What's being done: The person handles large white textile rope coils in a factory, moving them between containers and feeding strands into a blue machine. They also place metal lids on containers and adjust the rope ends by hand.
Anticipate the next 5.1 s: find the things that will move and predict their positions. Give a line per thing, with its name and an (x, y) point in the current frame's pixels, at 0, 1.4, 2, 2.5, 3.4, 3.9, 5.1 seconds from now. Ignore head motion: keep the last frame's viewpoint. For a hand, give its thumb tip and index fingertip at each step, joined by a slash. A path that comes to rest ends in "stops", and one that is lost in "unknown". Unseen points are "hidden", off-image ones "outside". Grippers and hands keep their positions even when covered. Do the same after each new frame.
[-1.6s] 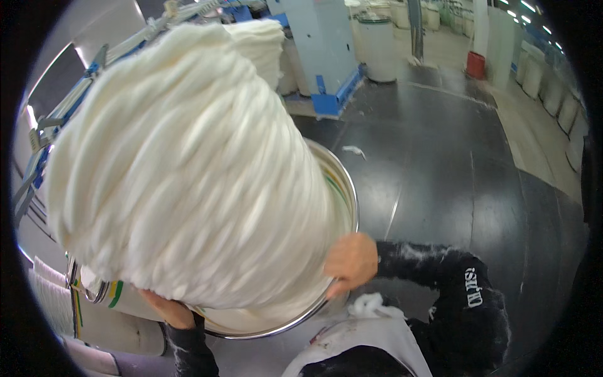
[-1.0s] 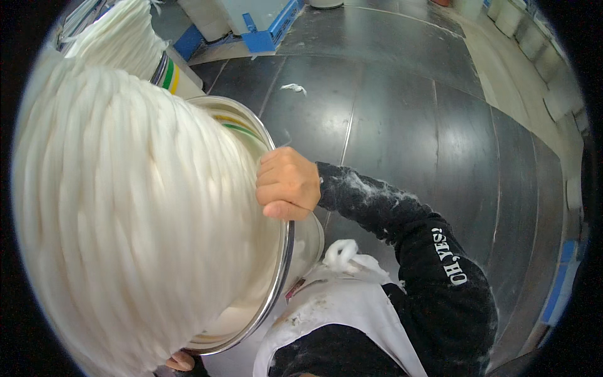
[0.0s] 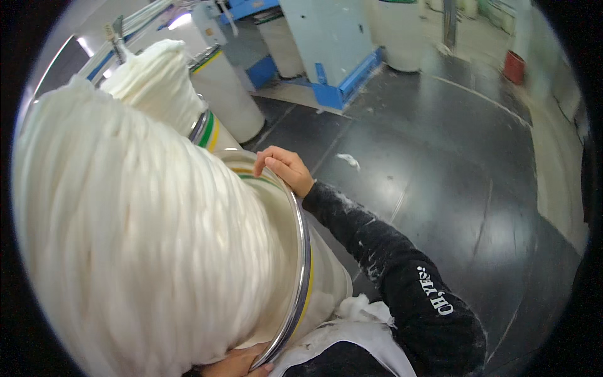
full can of white sliver coil: (203, 259) (319, 119) (321, 59) (284, 48) (241, 54) (213, 80) (206, 83)
empty can with grey metal top plate: hidden (227, 97) (227, 97) (227, 97) (223, 92) (229, 76) (192, 71)
left hand: (268, 371)/(277, 349) (384, 117)/(372, 122) (357, 52)/(358, 54) (314, 42)/(316, 45) (238, 56)/(237, 59) (197, 84)/(197, 87) (195, 90)/(198, 93)
right hand: (270, 163)/(262, 173) (303, 88)/(290, 108) (293, 64)/(284, 78) (271, 58)/(261, 68) (220, 46)/(222, 46) (222, 31)/(222, 33) (217, 65)/(214, 67)

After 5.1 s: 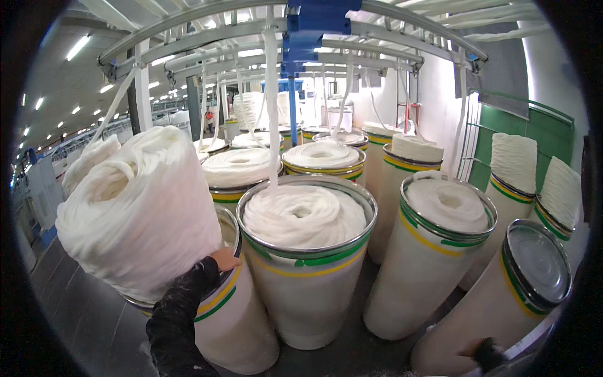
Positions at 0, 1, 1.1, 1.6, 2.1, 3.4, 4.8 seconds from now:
full can of white sliver coil: (184, 264) (219, 296) (225, 302) (293, 350) (409, 334) (398, 239) (400, 203)
partly filled sliver can with green and yellow stripes: (424, 259) (424, 259) (424, 259) (425, 244) (438, 232) (460, 212) (460, 212)
partly filled sliver can with wide green band: (306, 264) (293, 248) (291, 249) (303, 249) stops
left hand: (239, 260)/(231, 262) (255, 343)/(252, 332) (266, 352)/(263, 342) outside (467, 342)/(452, 337) (468, 248)/(462, 245) (425, 221)/(425, 211)
right hand: (453, 345)/(459, 333) (293, 244)/(295, 216) (296, 247)/(295, 219) (438, 219)/(442, 208) (479, 208)/(477, 207) (458, 258)/(451, 254) (429, 221)/(428, 225)

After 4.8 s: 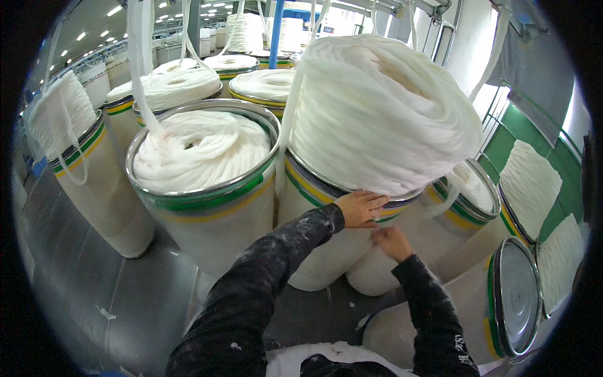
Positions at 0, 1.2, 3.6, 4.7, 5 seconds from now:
full can of white sliver coil: (353, 184) (352, 154) (352, 154) hidden hidden
left hand: (374, 224)/(381, 209) (296, 257)/(293, 244) unknown
right hand: (379, 228)/(379, 231) (274, 123)/(276, 123) unknown

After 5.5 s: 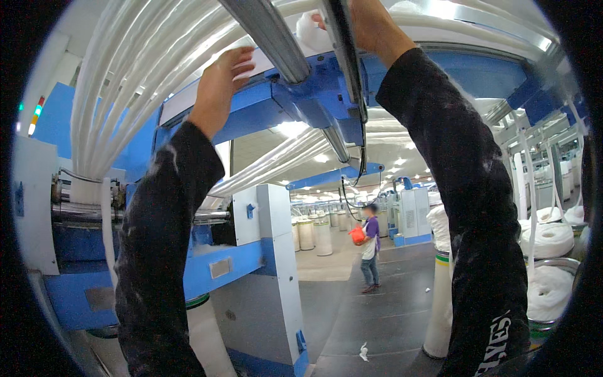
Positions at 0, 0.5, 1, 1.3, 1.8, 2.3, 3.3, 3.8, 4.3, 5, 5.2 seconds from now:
white sliver strand end: (311, 33) (309, 26) (216, 87) (178, 128) (127, 117) (126, 131) hidden hidden hidden hidden hidden
loose length of white sliver: (107, 236) (107, 236) (107, 236) (107, 236) (107, 236) (107, 236) (107, 236) (107, 236) (162, 296) hidden hidden
left hand: (235, 48)/(252, 52) (261, 11)/(290, 19) (192, 116)/(200, 107) (154, 160)/(162, 146) (114, 144)/(120, 123) (113, 134)/(115, 110) (120, 90)/(143, 90) (99, 103)/(105, 88) (113, 318)/(98, 293) (140, 283)/(123, 283) (134, 239)/(122, 244)
right hand: outside/(318, 7) outside/(309, 4) (381, 109)/(364, 96) (190, 111)/(198, 110) (130, 110)/(128, 110) (134, 117)/(128, 113) (139, 89)/(131, 75) (128, 143)/(137, 136) (140, 295)/(143, 304) outside unknown

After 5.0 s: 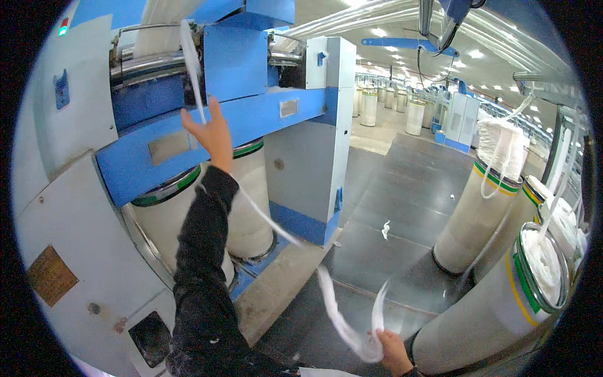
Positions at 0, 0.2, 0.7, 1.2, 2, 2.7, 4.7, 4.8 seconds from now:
loose length of white sliver: (353, 335) (340, 354) (423, 300) outside outside hidden hidden hidden
left hand: (213, 101)/(189, 112) (206, 69)/(187, 82) (376, 326)/(376, 333) outside unknown
right hand: (380, 332)/(371, 335) (357, 353)/(351, 358) (436, 294)/(434, 288) outside outside unknown

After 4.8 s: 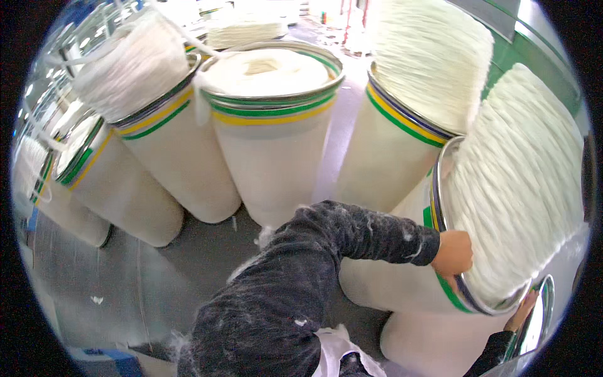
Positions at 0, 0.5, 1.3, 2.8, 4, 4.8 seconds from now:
full can of white sliver coil: (466, 226) (410, 253) (118, 287) (70, 190) (62, 209) (34, 223)
left hand: (448, 291)/(451, 264) (343, 345)/(345, 319) (167, 349)/(148, 333) (130, 283)/(124, 301) (102, 279)/(98, 295) (71, 278)/(69, 291)
right hand: (534, 298)/(534, 290) (498, 311)/(508, 297) (285, 267)/(289, 235) unknown

